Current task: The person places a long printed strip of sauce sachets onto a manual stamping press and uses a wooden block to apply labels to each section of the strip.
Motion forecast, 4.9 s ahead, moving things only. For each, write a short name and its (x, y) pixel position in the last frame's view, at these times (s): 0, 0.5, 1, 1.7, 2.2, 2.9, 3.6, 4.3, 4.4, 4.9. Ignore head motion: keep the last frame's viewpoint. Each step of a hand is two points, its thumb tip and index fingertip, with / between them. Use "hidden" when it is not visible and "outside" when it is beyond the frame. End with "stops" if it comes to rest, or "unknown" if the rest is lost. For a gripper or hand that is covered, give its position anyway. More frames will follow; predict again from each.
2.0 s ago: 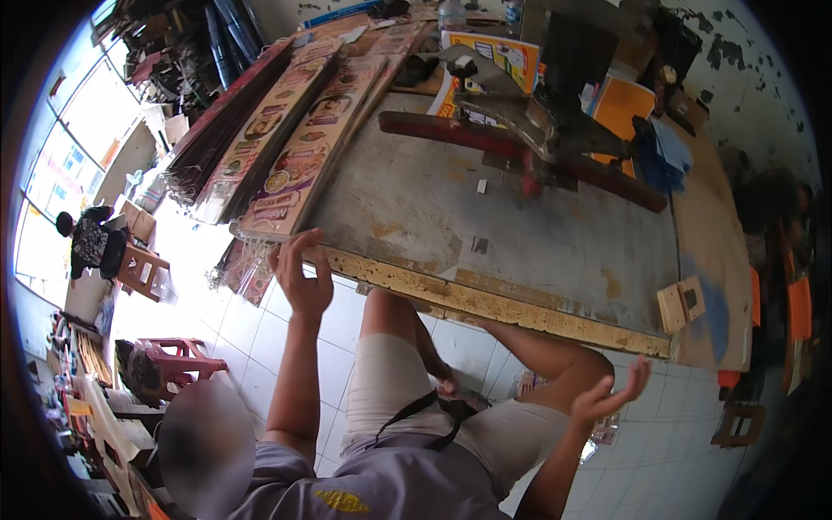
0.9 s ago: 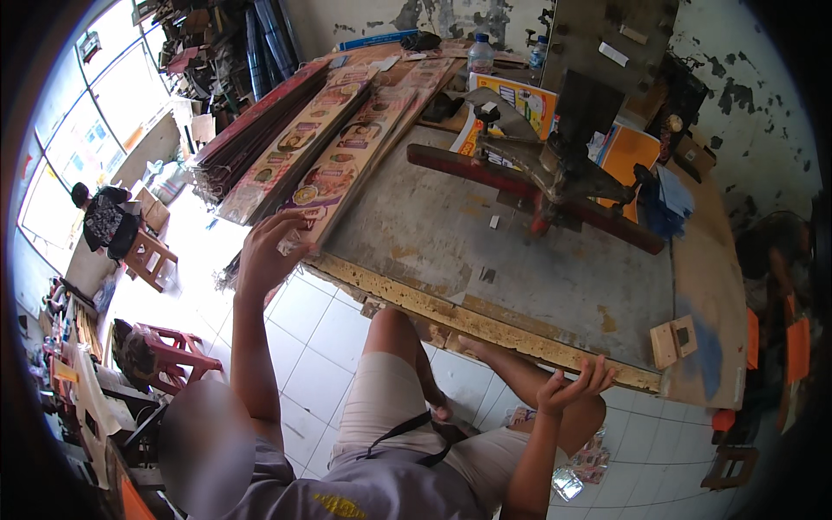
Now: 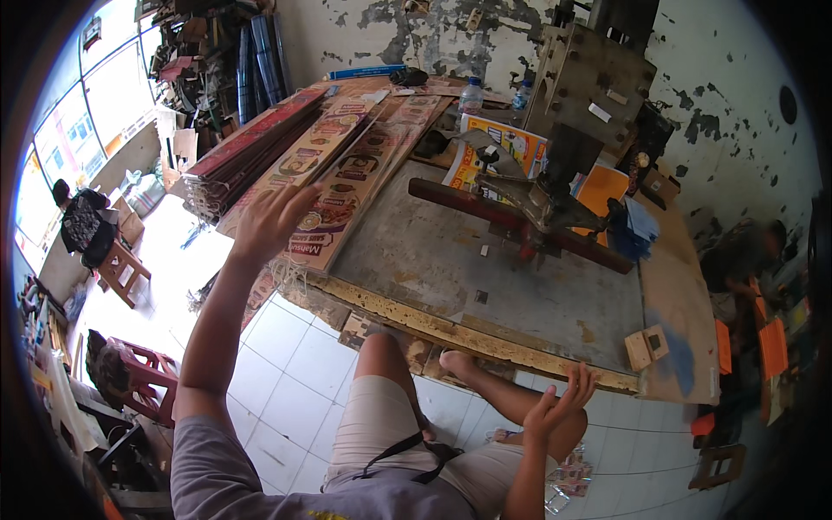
long printed sauce sachet strip: (325, 147) (367, 271) (469, 325) (502, 395) (506, 376) (506, 355) (505, 356) (507, 357) (507, 355) (509, 348)
left hand: (308, 208)/(317, 182) (424, 449)/(468, 447) (430, 389)/(434, 362) (456, 415)/(447, 409) (455, 406)/(446, 405) (456, 400)/(447, 400) (455, 398)/(448, 400) (456, 399)/(447, 402) (456, 398)/(446, 398) (460, 392)/(451, 389)
right hand: (552, 385)/(570, 370) (421, 318)/(388, 319) (486, 416)/(486, 392) (487, 444)/(486, 429) (487, 437)/(485, 430) (487, 435)/(487, 427) (486, 435)/(484, 429) (487, 435)/(485, 427) (485, 432)/(484, 425) (491, 417)/(488, 415)

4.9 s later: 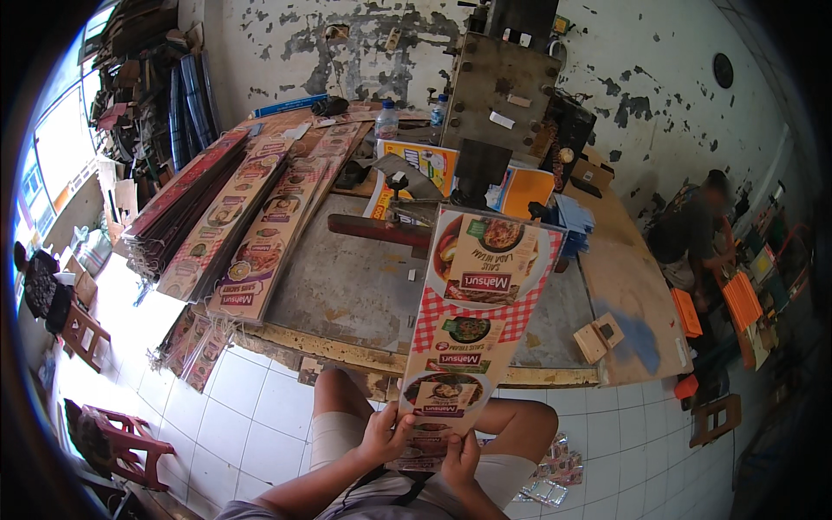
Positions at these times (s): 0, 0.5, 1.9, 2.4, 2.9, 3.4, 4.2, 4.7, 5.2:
long printed sauce sachet strip: (454, 365) (451, 365) (503, 402) (440, 390) stops
left hand: (414, 416)/(405, 414) (412, 413)/(403, 413) (471, 448)/(473, 430) (406, 340)/(403, 307) (419, 352)/(418, 311) stops
right hand: (452, 434)/(450, 432) (452, 436)/(449, 434) (534, 451)/(541, 414) (468, 441)/(481, 404) (491, 424)/(494, 406) (469, 348)/(476, 326) stops

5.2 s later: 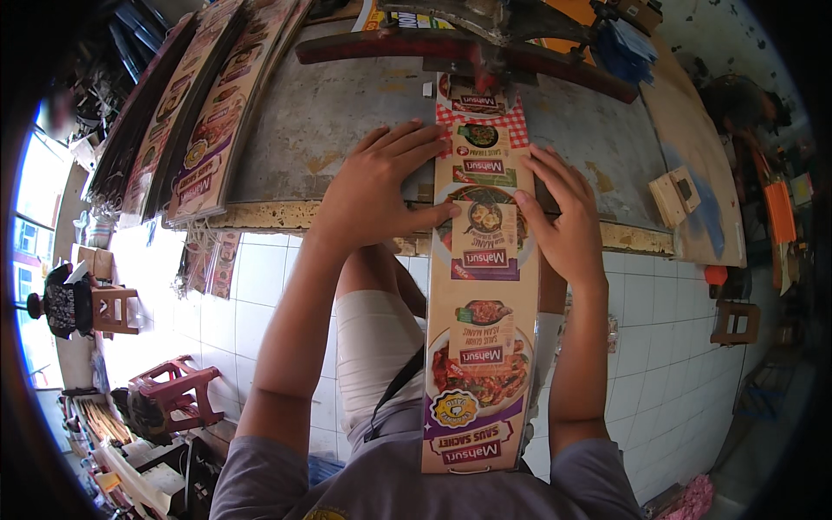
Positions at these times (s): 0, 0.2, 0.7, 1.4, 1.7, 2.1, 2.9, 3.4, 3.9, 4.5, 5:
wooden block: (675, 195) (675, 195) (675, 195) (677, 192) (654, 192) stops
small clear plastic pocket: hidden hidden hidden hidden hidden (677, 224) (679, 225) (682, 223) (689, 210) (655, 198) (649, 191)
right hand: (520, 194)/(529, 163) (520, 194)/(528, 163) (518, 194)/(528, 162) (661, 209)/(678, 188) (634, 215)/(650, 194) (681, 203)/(687, 197) (684, 209)/(685, 201) (683, 212)/(685, 203) (709, 193)/(707, 189) (672, 200)/(669, 184) (667, 194)/(661, 182)

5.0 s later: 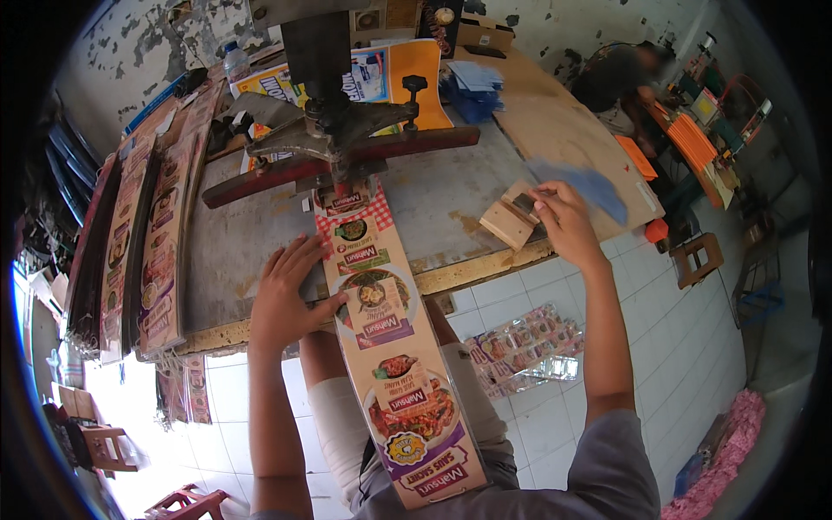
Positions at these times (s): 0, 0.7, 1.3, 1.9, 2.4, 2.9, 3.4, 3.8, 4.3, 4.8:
wooden block: (514, 214) (514, 217) (516, 215) (385, 333) (386, 343) (387, 343) (417, 326) (402, 293) (376, 273) (355, 208)
small clear plastic pocket: (524, 208) (522, 211) (526, 211) (381, 316) (382, 330) (382, 328) (367, 313) (356, 278) (343, 257) (331, 201)
left hand: (339, 298)/(324, 247) (339, 298)/(324, 245) (341, 299)/(324, 247) (418, 402)/(407, 346) (425, 410)/(412, 359) (424, 407)/(414, 355) (329, 340)/(311, 305) (350, 315)/(335, 276) stops
right hand: (540, 203)/(534, 195) (517, 224)/(531, 186) (497, 252)/(511, 219) (431, 398)/(409, 390) (432, 415)/(409, 405) (429, 411)/(412, 401) (440, 377)/(423, 362) (428, 349)/(408, 320) (404, 329)/(386, 292) (366, 244)/(354, 214)

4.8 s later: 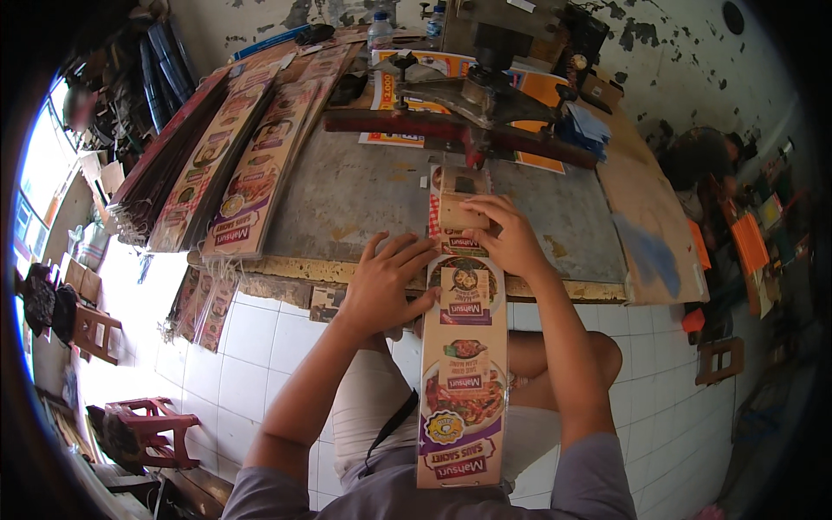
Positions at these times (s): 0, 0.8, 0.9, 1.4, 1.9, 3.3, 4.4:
wooden block: (464, 200) (462, 199) (463, 200) (463, 201) (464, 200) (464, 200) (473, 254)
left hand: (433, 289)/(435, 251) (434, 293)/(433, 253) (436, 291)/(431, 253) (434, 294)/(435, 252) (438, 284)/(438, 253) (427, 215)/(431, 182) (416, 306)/(416, 263)
right hand: (466, 234)/(464, 205) (466, 227)/(465, 201) (470, 226)/(469, 203) (471, 225)/(471, 204) (502, 214)/(506, 198) (493, 219)/(492, 196) (493, 288)/(503, 259)

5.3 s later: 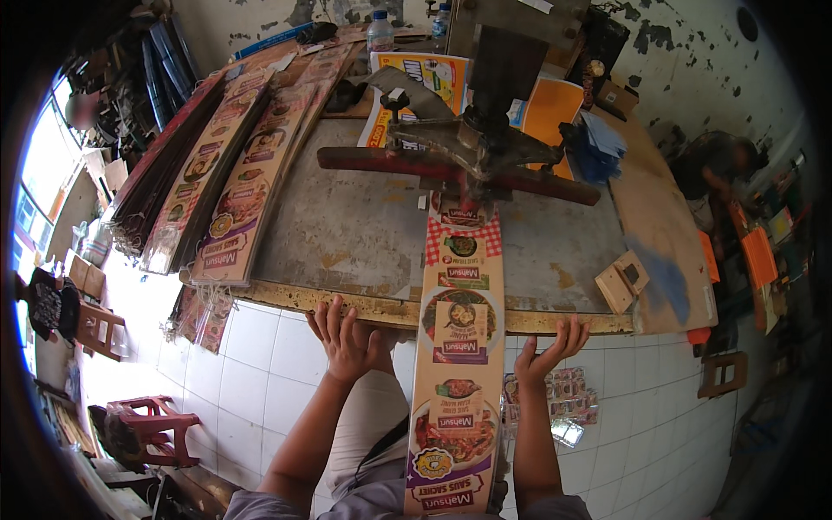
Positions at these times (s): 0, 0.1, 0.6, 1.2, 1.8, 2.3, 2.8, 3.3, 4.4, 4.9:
left hand: (375, 330)/(350, 307) (375, 330)/(348, 308) (376, 330)/(348, 309) (376, 330)/(347, 310) (375, 330)/(348, 311) (374, 330)/(348, 311) (375, 330)/(349, 311) (376, 330)/(348, 310) (375, 334)/(347, 310) (393, 384)/(385, 351)

